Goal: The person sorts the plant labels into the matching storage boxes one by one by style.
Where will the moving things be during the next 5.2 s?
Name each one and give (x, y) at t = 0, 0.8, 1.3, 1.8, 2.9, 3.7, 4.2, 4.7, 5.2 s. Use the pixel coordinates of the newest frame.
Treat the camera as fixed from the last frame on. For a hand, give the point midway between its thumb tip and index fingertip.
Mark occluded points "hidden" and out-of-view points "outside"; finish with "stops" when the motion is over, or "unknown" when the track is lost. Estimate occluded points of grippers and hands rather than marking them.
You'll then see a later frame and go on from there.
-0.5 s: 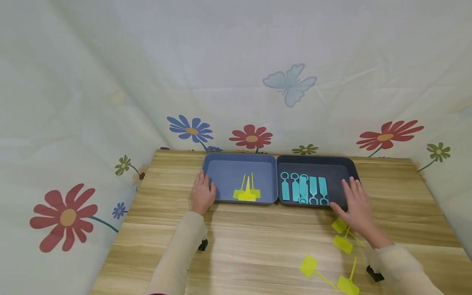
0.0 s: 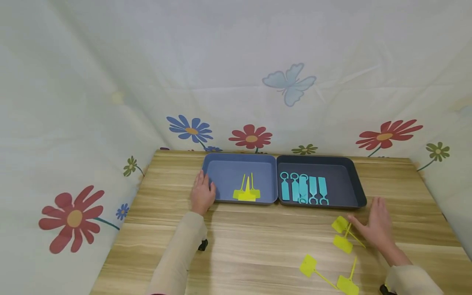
yellow T-shaped plant label: (344, 242) (344, 242) (342, 243) (342, 241) (345, 237) (327, 215) (304, 189) (286, 179) (264, 180)
right hand: (353, 205) (340, 226) (340, 226) (341, 225) (342, 215) (325, 193) (315, 180) (297, 175) (279, 173)

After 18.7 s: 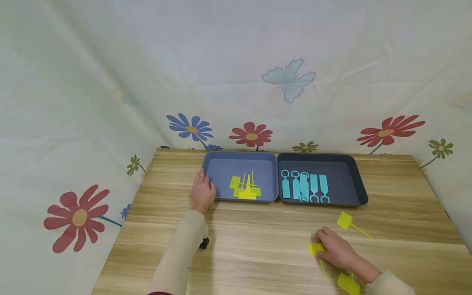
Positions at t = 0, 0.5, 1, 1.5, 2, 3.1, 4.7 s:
yellow T-shaped plant label: (317, 250) (319, 248) (321, 248) (324, 247) (318, 234) (285, 193) (259, 179)
right hand: (310, 247) (311, 245) (313, 245) (317, 239) (312, 224) (282, 187) (259, 173)

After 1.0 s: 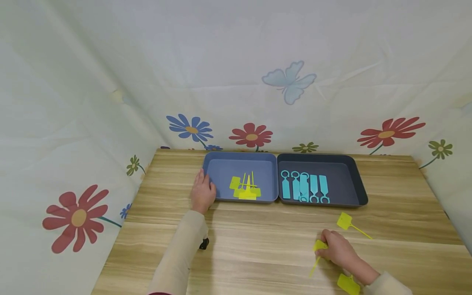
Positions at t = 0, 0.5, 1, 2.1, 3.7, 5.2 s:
yellow T-shaped plant label: (321, 248) (324, 248) (318, 235) (285, 193) (259, 180) (252, 183)
right hand: (313, 246) (317, 240) (312, 225) (282, 187) (259, 174) (255, 180)

